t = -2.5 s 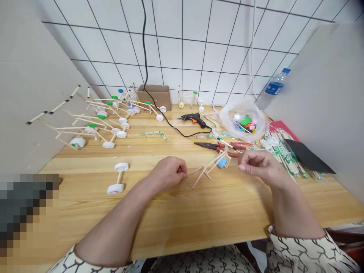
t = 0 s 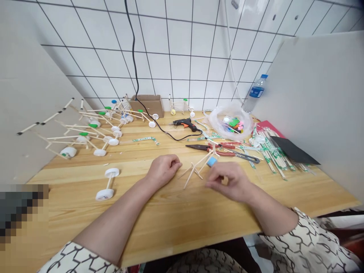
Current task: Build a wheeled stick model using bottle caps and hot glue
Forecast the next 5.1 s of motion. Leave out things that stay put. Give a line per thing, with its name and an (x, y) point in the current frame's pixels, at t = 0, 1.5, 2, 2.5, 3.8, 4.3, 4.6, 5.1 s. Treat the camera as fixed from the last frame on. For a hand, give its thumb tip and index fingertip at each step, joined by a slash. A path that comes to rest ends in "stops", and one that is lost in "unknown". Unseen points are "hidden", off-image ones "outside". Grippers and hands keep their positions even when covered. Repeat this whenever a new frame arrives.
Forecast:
left hand: (180, 164)/(179, 168) (182, 156)/(184, 157) (183, 155)/(184, 158) (183, 156)/(184, 158) (180, 144)/(174, 130) (179, 143)/(181, 143) (177, 142)/(179, 144) (180, 145)/(182, 146)
right hand: (206, 183)/(213, 191) (218, 137)/(218, 138) unknown

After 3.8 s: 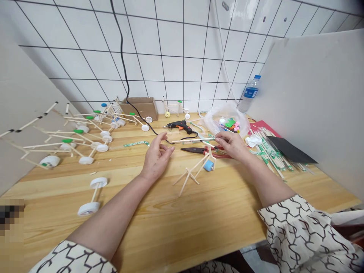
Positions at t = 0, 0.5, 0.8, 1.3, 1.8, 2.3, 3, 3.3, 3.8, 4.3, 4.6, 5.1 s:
chopsticks in green-printed wrapper: (192, 140) (190, 143) (190, 143) (191, 146) (191, 147) stops
left hand: (174, 148)/(168, 133) (173, 147)/(176, 147) (171, 146)/(173, 148) (174, 149)/(177, 150) (176, 152)/(178, 154) (176, 152)/(178, 153) (177, 152)/(179, 153) (176, 152)/(178, 154) (177, 152)/(180, 154) stops
right hand: (216, 139)/(214, 141) (210, 141)/(207, 142) (213, 139)/(209, 141) (209, 140)/(208, 142) (210, 139)/(212, 142) (209, 140)/(209, 142) (210, 144)/(207, 145) (209, 146)/(206, 146) (209, 145)/(208, 150) (206, 148)/(206, 151) stops

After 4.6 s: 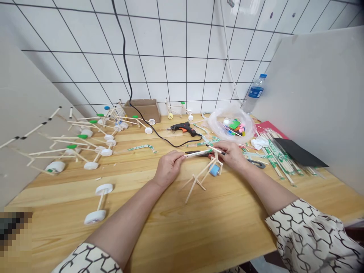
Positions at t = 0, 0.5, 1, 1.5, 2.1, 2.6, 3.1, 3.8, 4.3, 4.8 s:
right hand: (212, 152)/(211, 154) (211, 151)/(211, 155) (210, 152)/(207, 153) (213, 148)/(212, 151) (216, 145)/(217, 148) (211, 148)/(212, 150) (208, 152)/(208, 154) (210, 154)/(209, 156) (221, 142)/(217, 146) (223, 124)/(223, 121)

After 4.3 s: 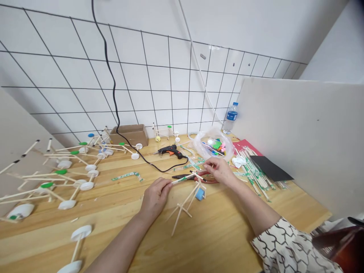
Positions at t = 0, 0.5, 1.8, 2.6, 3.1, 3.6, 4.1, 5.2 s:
right hand: (204, 166)/(201, 170) (207, 145)/(207, 142) (206, 152)/(204, 148) (210, 153)/(206, 151) (215, 154)/(212, 151) (214, 152)/(216, 150) (207, 147)/(207, 145) (209, 136)/(208, 136)

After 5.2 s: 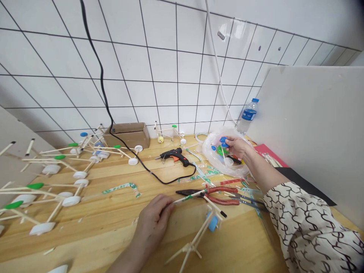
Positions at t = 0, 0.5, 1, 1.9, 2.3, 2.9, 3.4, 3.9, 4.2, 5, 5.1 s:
chopsticks in green-printed wrapper: (181, 200) (181, 200) (180, 199) (171, 223) stops
dark blue bottle cap: (223, 140) (223, 139) (237, 148) outside outside outside outside outside outside outside outside
dark blue bottle cap: (225, 145) (224, 145) (239, 157) outside outside outside outside outside outside outside outside
left hand: (173, 203)/(176, 207) (173, 203)/(176, 208) (173, 205)/(177, 203) outside outside outside outside outside outside outside outside
right hand: (223, 141)/(220, 140) (224, 141)/(218, 137) (240, 150)/(232, 145) outside outside outside outside outside outside outside outside

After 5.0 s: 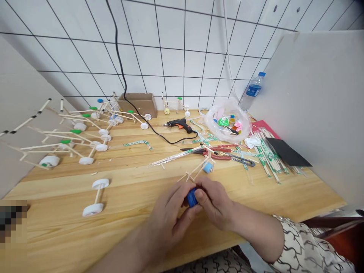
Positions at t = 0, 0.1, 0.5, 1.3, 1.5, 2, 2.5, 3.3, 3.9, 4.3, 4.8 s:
dark blue bottle cap: (191, 199) (190, 195) (180, 155) (171, 145) (170, 145) (168, 146) (166, 147) (167, 146) (162, 145) (164, 147) (172, 151)
dark blue bottle cap: (195, 196) (193, 192) (184, 153) (177, 147) (173, 146) (176, 146) (172, 150) (174, 148) (174, 145) (177, 138) (175, 149)
left hand: (196, 207)/(199, 190) (194, 202)/(198, 186) (187, 162)/(188, 153) (175, 144)/(181, 148) (170, 143)/(175, 150) (174, 147)/(180, 143) (170, 148)/(177, 145) (172, 147)/(176, 149) (167, 149)/(170, 143) (165, 142)/(173, 139) (172, 146)/(179, 139)
right hand: (195, 195)/(190, 196) (195, 190)/(190, 193) (188, 149)/(188, 163) (179, 137)/(184, 152) (176, 145)/(177, 141) (179, 145)/(173, 142) (176, 149)/(171, 144) (173, 152)/(168, 145) (174, 141)/(175, 148) (178, 143)/(174, 138) (169, 157)/(170, 145)

